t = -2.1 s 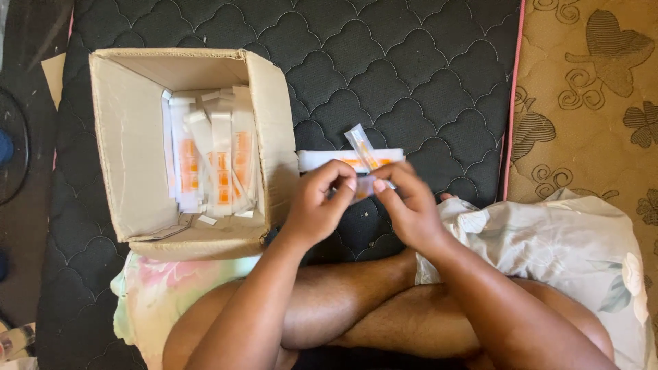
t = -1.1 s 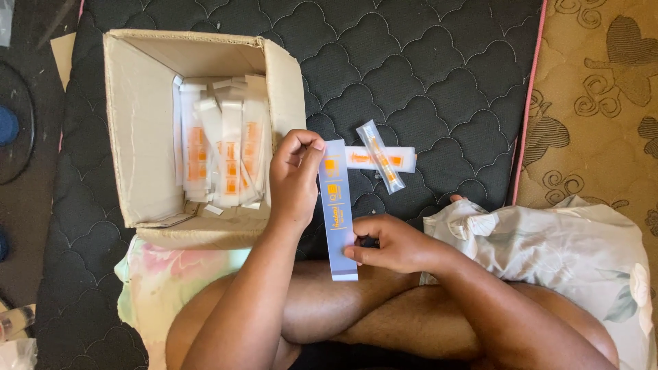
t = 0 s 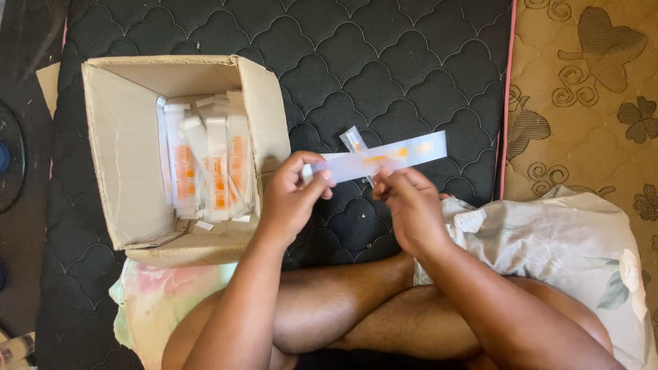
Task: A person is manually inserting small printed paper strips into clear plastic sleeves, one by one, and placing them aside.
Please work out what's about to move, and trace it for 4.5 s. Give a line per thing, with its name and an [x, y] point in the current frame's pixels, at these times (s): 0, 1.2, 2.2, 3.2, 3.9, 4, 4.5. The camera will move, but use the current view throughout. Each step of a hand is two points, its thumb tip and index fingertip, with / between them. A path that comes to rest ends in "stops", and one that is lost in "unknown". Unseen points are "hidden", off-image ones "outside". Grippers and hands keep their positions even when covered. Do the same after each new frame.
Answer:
clear plastic sleeve with orange print: [375, 159] [363, 149] [352, 204] [311, 199] [393, 165] [396, 165] [375, 154]
left hand: [328, 173]/[326, 163] [313, 162]/[312, 152] [352, 181]/[344, 192] [295, 149]/[292, 155] [342, 177]/[341, 170] [356, 187]/[352, 181] [327, 175]/[325, 173]
right hand: [386, 172]/[383, 179] [427, 152]/[421, 152] [363, 185]/[361, 189] [336, 258]/[336, 258] [365, 191]/[360, 199] [369, 187]/[366, 198] [401, 165]/[397, 164]

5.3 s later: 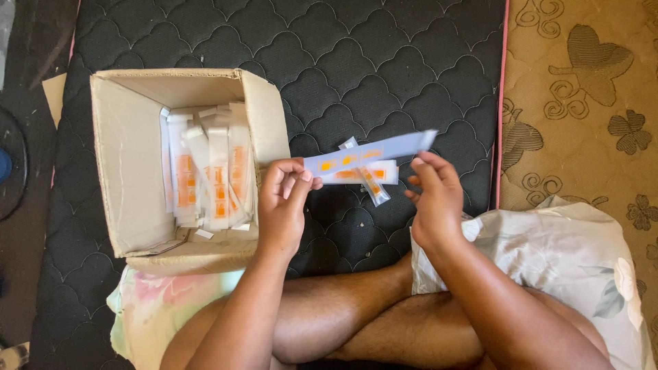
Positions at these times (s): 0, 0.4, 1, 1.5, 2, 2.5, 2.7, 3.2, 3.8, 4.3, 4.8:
clear plastic sleeve with orange print: [370, 153] [354, 214] [321, 222] [312, 231] [351, 216] [381, 193] [369, 178] [375, 163] [369, 162] [376, 193] [384, 182]
left hand: [307, 172]/[304, 172] [355, 194]/[355, 194] [312, 168]/[315, 167] [302, 163]/[303, 162] [307, 171]/[318, 159] [343, 203]/[342, 198] [326, 192]/[326, 190] [315, 185]/[317, 181] [315, 184]/[315, 174] [330, 199]/[339, 182] [329, 193]/[328, 191]
right hand: [417, 163]/[421, 157] [362, 197]/[360, 193] [332, 235]/[334, 234] [324, 287]/[324, 287] [331, 238]/[332, 253] [357, 208]/[355, 224] [377, 193]/[367, 203] [443, 162]/[433, 161] [437, 164]/[430, 150] [354, 201]/[352, 194] [361, 192]/[363, 195]

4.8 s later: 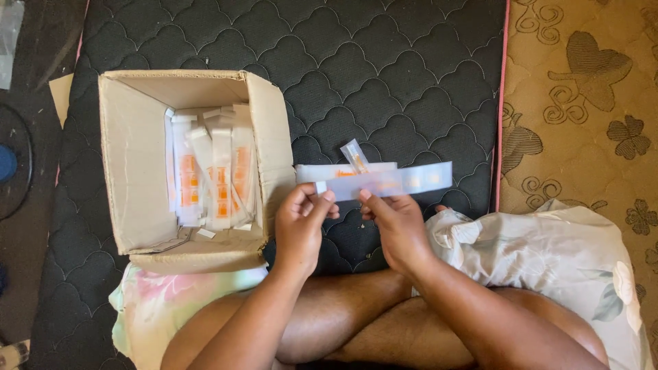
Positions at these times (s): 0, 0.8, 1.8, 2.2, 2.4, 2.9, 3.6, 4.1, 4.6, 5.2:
clear plastic sleeve with orange print: [385, 183] [369, 167] [351, 198] [326, 207] [318, 207] [306, 203] [377, 179] [384, 168] [384, 157] [370, 160]
left hand: [331, 193]/[330, 191] [314, 185]/[311, 183] [349, 181]/[351, 184] [311, 159]/[314, 164] [301, 154]/[303, 161] [286, 150]/[286, 162] [348, 199]/[347, 204] [336, 195]/[337, 203] [319, 185]/[319, 191] [308, 176]/[309, 176]
right hand: [362, 192]/[364, 195] [434, 163]/[436, 160] [356, 195]/[359, 195] [339, 222]/[342, 219] [336, 233]/[337, 228] [330, 266]/[328, 260] [358, 207]/[359, 211] [390, 179]/[391, 176] [435, 149]/[436, 150] [423, 151]/[431, 140]

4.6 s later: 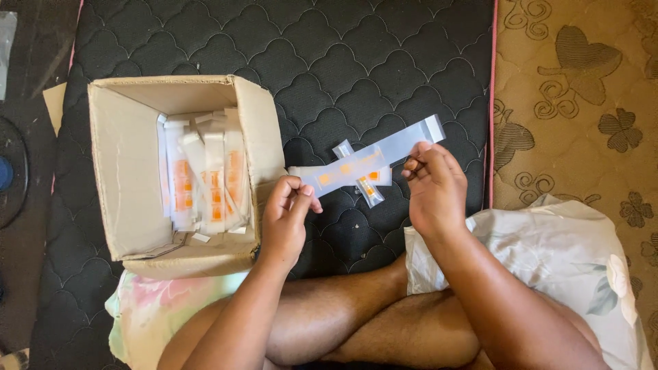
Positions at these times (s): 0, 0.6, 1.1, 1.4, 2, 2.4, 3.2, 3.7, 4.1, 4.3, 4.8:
clear plastic sleeve with orange print: [372, 157] [358, 161] [340, 210] [339, 217] [327, 209] [326, 212] [341, 209] [347, 195] [345, 191] stops
left hand: [308, 187]/[309, 194] [297, 179]/[299, 178] [334, 190]/[336, 192] [305, 162]/[312, 166] [298, 141]/[305, 141] [303, 138]/[310, 130] [296, 220]/[294, 211] [283, 209]/[285, 201] [278, 206]/[280, 198] [277, 205]/[279, 198] [272, 203]/[277, 198]
right hand: [422, 148]/[423, 149] [410, 150]/[419, 139] [340, 193]/[336, 209] [340, 212]/[339, 231] [338, 240]/[334, 253] [330, 245]/[324, 251] [333, 225]/[327, 235] [408, 192]/[393, 197] [417, 185]/[397, 185] stops

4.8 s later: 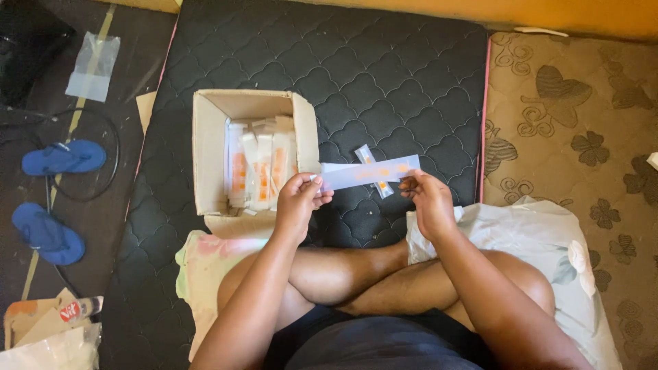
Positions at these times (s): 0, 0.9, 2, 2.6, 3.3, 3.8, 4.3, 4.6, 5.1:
clear plastic sleeve with orange print: [366, 174] [370, 170] [369, 174] [366, 174] [358, 180] [364, 202] [351, 192] [345, 182] [352, 186]
left hand: [317, 178]/[319, 176] [322, 174]/[324, 171] [336, 188]/[335, 185] [321, 184]/[321, 182] [319, 177]/[317, 174] [363, 190]/[363, 166] [349, 149]/[345, 133] [341, 136]/[337, 122] [348, 143]/[345, 131]
right hand: [419, 175]/[407, 174] [421, 170]/[408, 170] [373, 183]/[376, 187] [417, 175]/[413, 174] [411, 178]/[410, 172] [370, 199]/[368, 199] [359, 222]/[360, 221] [355, 230]/[358, 227] [352, 231]/[351, 222]

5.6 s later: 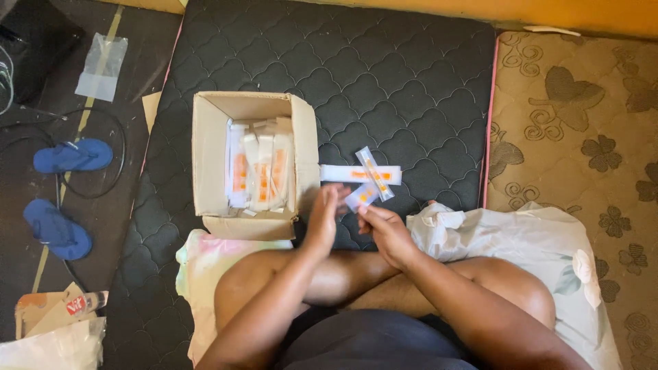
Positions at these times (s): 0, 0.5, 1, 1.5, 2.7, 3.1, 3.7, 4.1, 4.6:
clear plastic sleeve with orange print: [367, 192] [381, 191] [373, 180] [370, 178] [365, 205] [357, 199] [345, 182] [346, 183] [383, 189]
left hand: [334, 186]/[343, 185] [352, 209]/[356, 220] [326, 203]/[328, 215] [322, 199]/[328, 201] [358, 191]/[360, 195] [346, 167]/[349, 171] [330, 137]/[334, 142] [334, 139]/[339, 139] [351, 204]/[352, 207]
right hand: [362, 211]/[354, 211] [368, 208]/[365, 218] [412, 175]/[405, 182] [414, 174]/[409, 180] [370, 198]/[368, 203] [362, 208]/[364, 209] [353, 223]/[355, 229] [349, 223]/[349, 228] [362, 202]/[356, 203]

